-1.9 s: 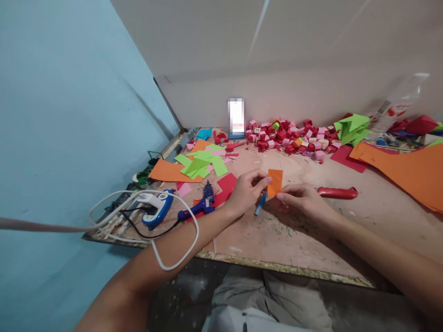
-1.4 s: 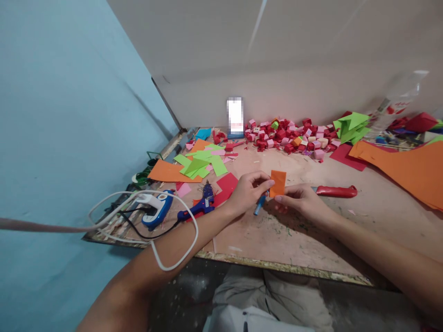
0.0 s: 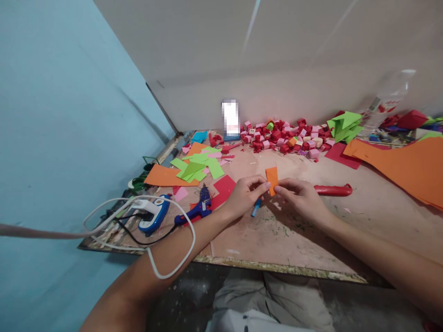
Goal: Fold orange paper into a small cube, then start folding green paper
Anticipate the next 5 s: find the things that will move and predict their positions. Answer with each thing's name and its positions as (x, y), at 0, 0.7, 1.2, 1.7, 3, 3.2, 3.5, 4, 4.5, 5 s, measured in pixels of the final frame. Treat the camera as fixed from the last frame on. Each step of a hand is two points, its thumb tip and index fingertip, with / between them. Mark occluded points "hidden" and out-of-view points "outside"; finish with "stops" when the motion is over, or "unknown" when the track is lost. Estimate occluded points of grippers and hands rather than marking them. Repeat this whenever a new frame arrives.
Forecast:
small folded orange paper: (272, 181) (271, 182) (273, 185) (274, 184) (271, 189) (272, 186) (271, 189) (272, 191) (274, 196) (274, 192)
left hand: (273, 184)/(269, 193) (270, 183)/(266, 187) (269, 187)/(269, 185) (270, 184)/(267, 180) (266, 192)/(269, 182) (265, 175)/(269, 181) (274, 188)/(270, 188) (277, 189)/(271, 189) (275, 187)/(271, 192) (270, 184)/(270, 189)
right hand: (273, 188)/(272, 191) (271, 193)/(265, 182) (274, 187)/(270, 187) (277, 187)/(274, 186) (274, 188)/(270, 188) (275, 185)/(272, 185) (274, 188)/(271, 188) (273, 186)/(274, 191) (272, 190)/(273, 195) (276, 188)/(277, 192)

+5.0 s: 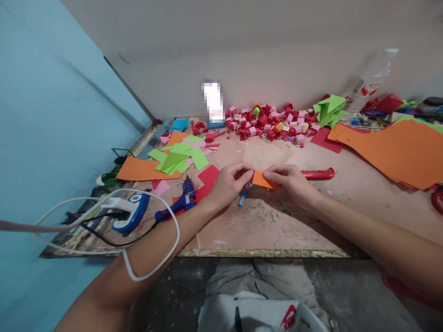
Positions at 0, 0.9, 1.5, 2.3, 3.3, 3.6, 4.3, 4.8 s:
small folded orange paper: (261, 180) (262, 182) (262, 182) (248, 194) (249, 193) (249, 193) (259, 189) (260, 180)
left hand: (256, 171)/(256, 177) (257, 171)/(254, 177) (235, 123)/(227, 118) (223, 103)/(202, 91) (220, 103)/(203, 92) (221, 103)/(202, 92) (217, 85)/(212, 83) (241, 134)/(249, 150)
right hand: (262, 176)/(264, 180) (259, 176)/(261, 182) (261, 177)/(260, 184) (250, 189)/(250, 198) unknown

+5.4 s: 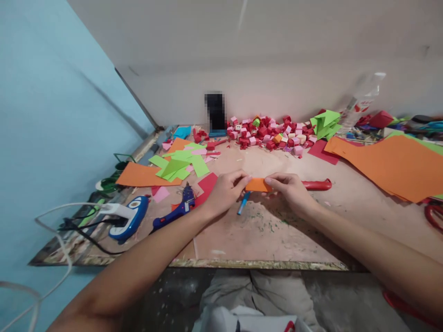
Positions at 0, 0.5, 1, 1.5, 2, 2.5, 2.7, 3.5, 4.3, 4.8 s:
left hand: (253, 176)/(251, 186) (259, 181)/(251, 189) (255, 178)/(251, 185) (256, 180)/(252, 190) (257, 180)/(251, 191) (255, 181)/(253, 187) (259, 190)/(257, 176) (254, 177)/(255, 181) (253, 191)/(258, 184) (262, 194)/(263, 185)

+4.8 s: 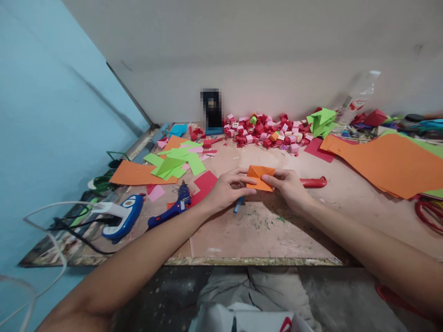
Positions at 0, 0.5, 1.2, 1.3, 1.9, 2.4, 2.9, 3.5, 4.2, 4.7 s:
small folded orange paper: (260, 178) (262, 177) (252, 165) (253, 166) (256, 165) (255, 168) (254, 168) (254, 172) (256, 175) (258, 175)
left hand: (258, 192)/(259, 183) (257, 186)/(259, 182) (251, 175)/(252, 175) (252, 176)/(253, 175) (252, 176)/(249, 172) (251, 175)/(248, 176) (252, 175)/(245, 166) (253, 176)/(248, 171) (253, 178)/(251, 174) (254, 178)/(250, 181)
right hand: (259, 176)/(257, 176) (260, 176)/(262, 183) (260, 178)/(260, 172) (260, 177)/(261, 174) (263, 175)/(265, 174) (262, 175)/(264, 175) (259, 177)/(263, 178) (259, 181)/(262, 163) (257, 181)/(257, 176) (258, 179)/(257, 179)

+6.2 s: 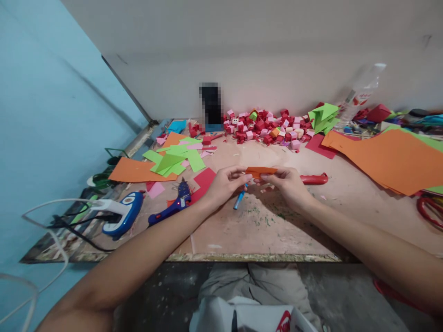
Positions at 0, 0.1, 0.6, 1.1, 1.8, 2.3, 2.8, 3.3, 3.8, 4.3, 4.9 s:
small folded orange paper: (260, 172) (260, 175) (259, 173) (257, 174) (250, 168) (251, 169) (253, 171) (255, 175) (255, 174) (258, 172) (261, 176)
left hand: (254, 177)/(251, 175) (254, 177)/(253, 181) (254, 178)/(251, 184) (254, 179)/(249, 186) (250, 171)/(245, 183) (251, 172)/(246, 183) (252, 174)/(248, 183) (254, 178)/(248, 188) (254, 178)/(252, 184) (255, 179)/(242, 167) (254, 186)/(252, 185)
right hand: (259, 177)/(258, 175) (258, 177)/(256, 176) (257, 178)/(255, 181) (255, 181)/(253, 182) (258, 176)/(263, 173) (257, 176)/(261, 175) (259, 175)/(266, 173) (256, 179)/(258, 184) (255, 178)/(255, 179) stops

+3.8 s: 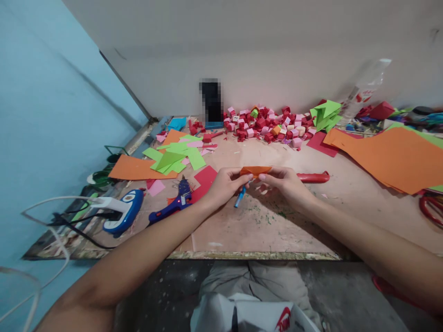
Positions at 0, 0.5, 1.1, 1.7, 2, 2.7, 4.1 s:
small folded orange paper: (256, 172) (259, 170) (262, 174) (260, 173) (251, 163) (253, 163) (256, 170)
left hand: (254, 176)/(253, 182) (255, 177)/(243, 165) (255, 184)/(253, 183) (253, 174)/(249, 177) (246, 165)/(242, 169) (248, 166)/(244, 171) (257, 176)/(257, 178)
right hand: (256, 176)/(256, 177) (260, 171)/(259, 178) (258, 174)/(256, 177) (259, 171)/(258, 176) (264, 169)/(265, 165) (261, 171)/(264, 170) (257, 175)/(257, 179)

